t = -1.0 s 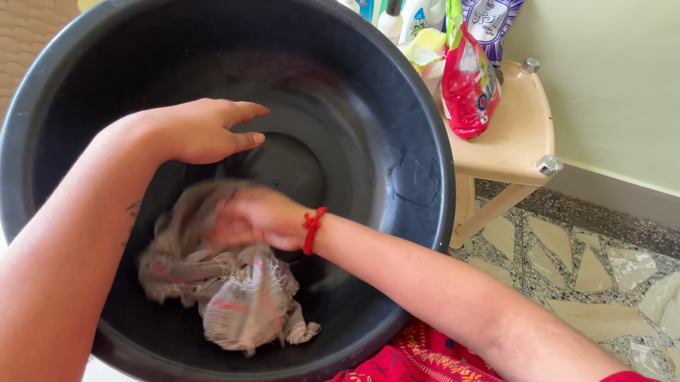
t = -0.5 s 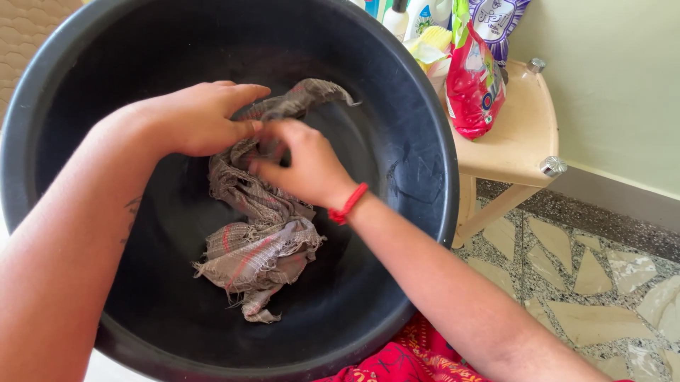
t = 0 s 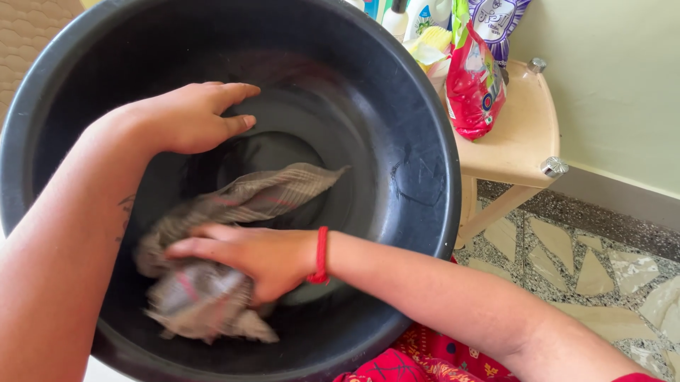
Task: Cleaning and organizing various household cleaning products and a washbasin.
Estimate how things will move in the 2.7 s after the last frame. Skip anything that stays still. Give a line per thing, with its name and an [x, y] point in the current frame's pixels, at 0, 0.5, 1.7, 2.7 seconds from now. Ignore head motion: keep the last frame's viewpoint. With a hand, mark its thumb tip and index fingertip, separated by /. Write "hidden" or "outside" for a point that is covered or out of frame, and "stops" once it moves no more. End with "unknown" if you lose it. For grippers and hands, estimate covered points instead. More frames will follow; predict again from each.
grey-brown checked cloth: [212, 265] [261, 143] [256, 150] [302, 123]
left hand: [252, 123]/[252, 88] [256, 124]/[258, 94] [269, 141]/[271, 85] [214, 100]/outside
right hand: [248, 316]/[167, 255] [245, 167]/[220, 145] [240, 167]/[225, 153] [317, 130]/[328, 105]

